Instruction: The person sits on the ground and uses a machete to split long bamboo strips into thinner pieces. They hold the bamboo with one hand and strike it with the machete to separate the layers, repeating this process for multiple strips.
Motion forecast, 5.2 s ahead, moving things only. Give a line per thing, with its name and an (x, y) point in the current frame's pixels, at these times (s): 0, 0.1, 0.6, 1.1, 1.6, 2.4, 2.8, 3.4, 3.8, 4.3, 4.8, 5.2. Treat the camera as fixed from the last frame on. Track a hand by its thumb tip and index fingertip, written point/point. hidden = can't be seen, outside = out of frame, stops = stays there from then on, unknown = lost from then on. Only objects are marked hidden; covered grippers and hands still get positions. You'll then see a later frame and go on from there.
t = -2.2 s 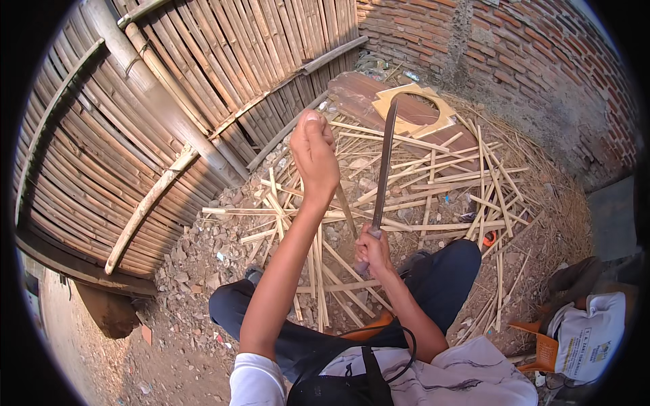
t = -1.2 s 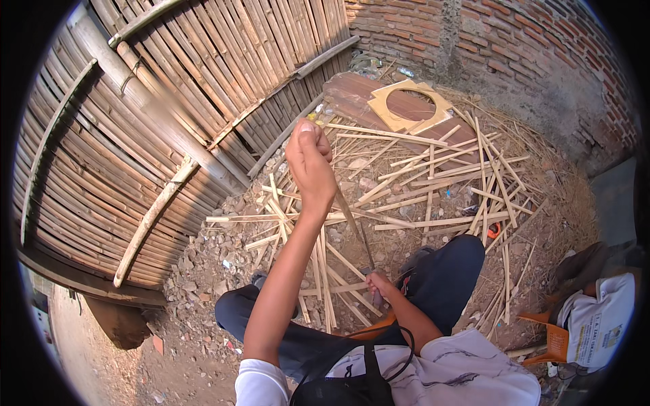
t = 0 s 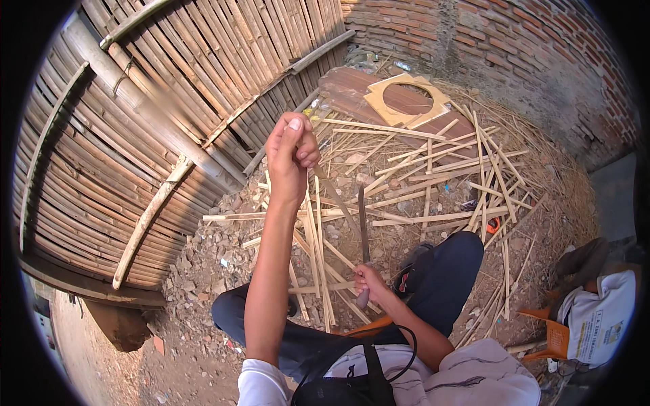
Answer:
machete: (365, 242) (368, 232) (362, 235) (363, 234) (366, 239) (371, 226) (370, 254) (372, 236) (368, 226) (365, 229) (358, 232) (365, 252)
long bamboo strip: (333, 193) (332, 190) (331, 190) (325, 194) (324, 195) (321, 194) (319, 194) (325, 189) (345, 189) (349, 191) (324, 193) (309, 198)
left hand: (296, 118)/(305, 133) (299, 115)/(306, 136) (298, 116)/(301, 140) (286, 122)/(287, 146) (287, 129)/(286, 155) (286, 129)/(285, 155) (275, 125)/(279, 149) (286, 116)/(293, 143) (322, 102)/(327, 128) (339, 104)/(344, 128) (292, 120)/(304, 140) (262, 136)/(270, 159)

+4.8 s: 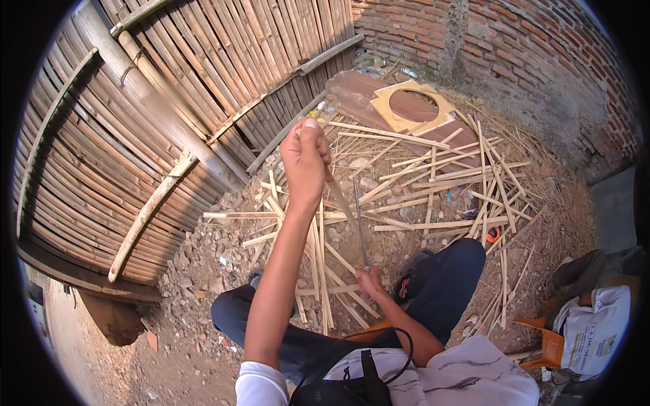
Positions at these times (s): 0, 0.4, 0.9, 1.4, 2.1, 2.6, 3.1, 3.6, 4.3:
machete: (362, 235) (367, 256) (366, 253) (368, 225) (320, 162) (353, 139) (431, 157) (295, 195) (297, 203)
long bamboo strip: (338, 194) (322, 199) (317, 237) (279, 261) (298, 211) (313, 237) (288, 224) (332, 204) (339, 203)
left hand: (310, 119)/(320, 140) (278, 134)/(284, 157) (310, 235)/(304, 203) (308, 253)/(291, 258) (270, 293)/(268, 307) (278, 313)/(276, 328) (260, 303)/(267, 313) (307, 268)/(316, 278) (312, 259)/(315, 284)
right hand: (357, 273)/(360, 276) (362, 277)/(365, 281) (362, 279)/(364, 284) (369, 264)/(372, 264) (364, 208)/(365, 199) (401, 174)/(402, 170) (429, 158)/(435, 173) (355, 224)/(373, 214) (353, 228)/(363, 212)

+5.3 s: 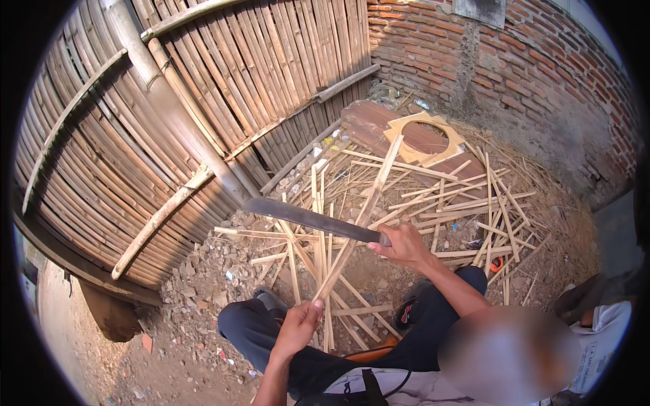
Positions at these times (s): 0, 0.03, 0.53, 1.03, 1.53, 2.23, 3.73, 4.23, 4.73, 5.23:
machete: (320, 222) (324, 215) (418, 140) (296, 244) (316, 216) (318, 227) (343, 196) (369, 171) (389, 161) (427, 179)
long bamboo strip: (351, 242) (351, 243) (336, 247) (355, 232) (353, 234) (370, 230) (362, 248) (354, 258) (353, 269) (324, 248)
left hand: (317, 301)/(316, 323) (314, 305)/(313, 326) (300, 311)/(303, 325) (338, 287)/(326, 298) (332, 293)/(322, 301) (334, 296)/(327, 304) (324, 320)/(323, 334) (320, 325)/(319, 337) (312, 342)/(311, 353) (286, 320)/(295, 332)
right hand: (369, 242)/(383, 233) (374, 234)/(388, 227) (418, 199)/(425, 212) (362, 270)/(364, 259) (376, 252)/(379, 249) (386, 250)/(385, 241) (399, 232)/(403, 230) (406, 221)/(409, 220) (424, 208)/(427, 208) (442, 207)/(452, 219)

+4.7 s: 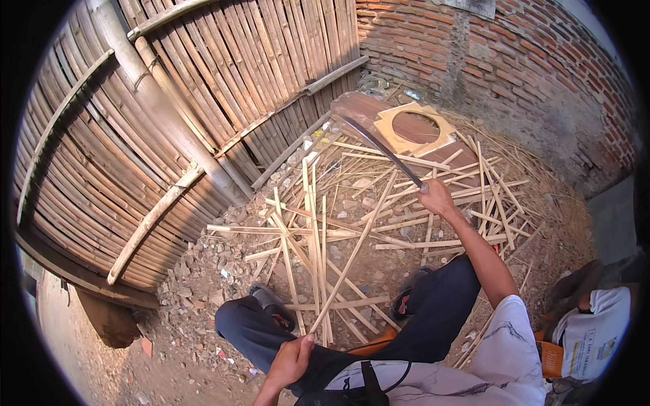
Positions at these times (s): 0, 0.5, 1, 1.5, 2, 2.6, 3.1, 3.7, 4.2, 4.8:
machete: (384, 150) (423, 168) (316, 229) (324, 216) (310, 229) (318, 219) (337, 192) (313, 219) (358, 171) (327, 202)
long bamboo strip: (350, 260) (321, 240) (364, 220) (363, 232) (361, 230) (359, 234) (354, 239) (362, 232) (356, 235) (366, 226)
left hand: (312, 336)/(312, 347) (285, 314)/(294, 327) (325, 288)/(328, 307) (328, 298)/(327, 317) (327, 299)/(327, 316) (322, 297)/(321, 320) (321, 302)/(321, 323) (327, 297)/(326, 318) (321, 301)/(321, 323) (324, 289)/(322, 314)
right hand: (421, 197)/(424, 197) (439, 196)/(449, 208) (372, 252)/(389, 240) (379, 235)/(393, 231) (367, 251)/(381, 240) (372, 243)/(389, 241) (378, 229)/(393, 228) (362, 247)/(376, 241) (387, 217)/(398, 222) (375, 247)/(381, 250)

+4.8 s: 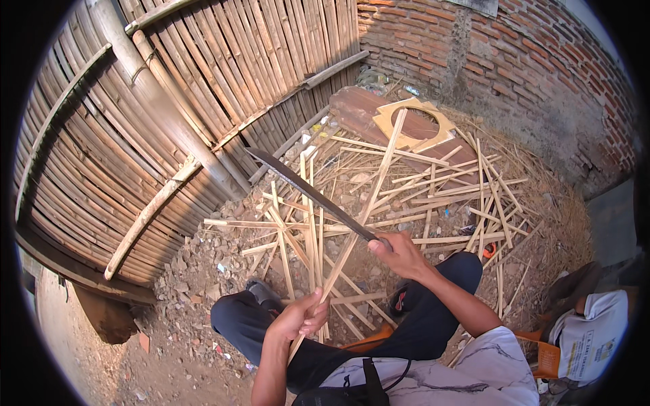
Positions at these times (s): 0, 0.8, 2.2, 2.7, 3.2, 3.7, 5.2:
machete: (320, 199) (386, 199) (359, 250) (365, 241) (353, 250) (350, 248) (364, 221)
long bamboo strip: (360, 223) (337, 258) (305, 242) (336, 205) (327, 205) (325, 210) (333, 216)
left hand: (317, 287)/(316, 312) (324, 295)/(311, 287) (257, 220)/(260, 214) (319, 146)/(322, 145) (306, 143)/(308, 147) (295, 145)/(305, 159) (311, 156)/(317, 169)
right hand: (369, 245)/(375, 247) (358, 224)/(351, 228) (356, 248)/(350, 262) (357, 272)/(362, 282) (351, 285)/(357, 289) (347, 285)/(355, 288) (352, 271)/(359, 274)

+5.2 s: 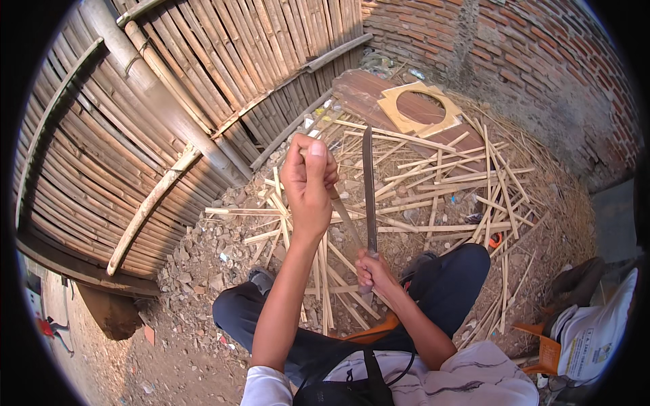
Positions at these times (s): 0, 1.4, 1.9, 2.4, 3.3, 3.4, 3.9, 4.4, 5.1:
machete: (371, 208) (364, 247) (361, 245) (358, 243) (365, 254) (365, 253) (367, 256) (354, 241) (356, 247)
long bamboo strip: (340, 208) (334, 204) (329, 204) (329, 202) (327, 206) stops
left hand: (315, 143)/(322, 157) (309, 134)/(312, 145) (297, 133)/(300, 144) (297, 137)/(304, 150) (282, 138)/(291, 154) (281, 137)/(290, 153) (274, 134)/(282, 149) stops
right hand: (358, 261)/(365, 264) (359, 275)/(367, 277) (354, 273)/(359, 275) (356, 271)/(358, 274) (361, 265)/(364, 273) (359, 269)/(363, 276) (362, 280)/(362, 284) (355, 273)/(358, 277) (359, 278)/(362, 283)

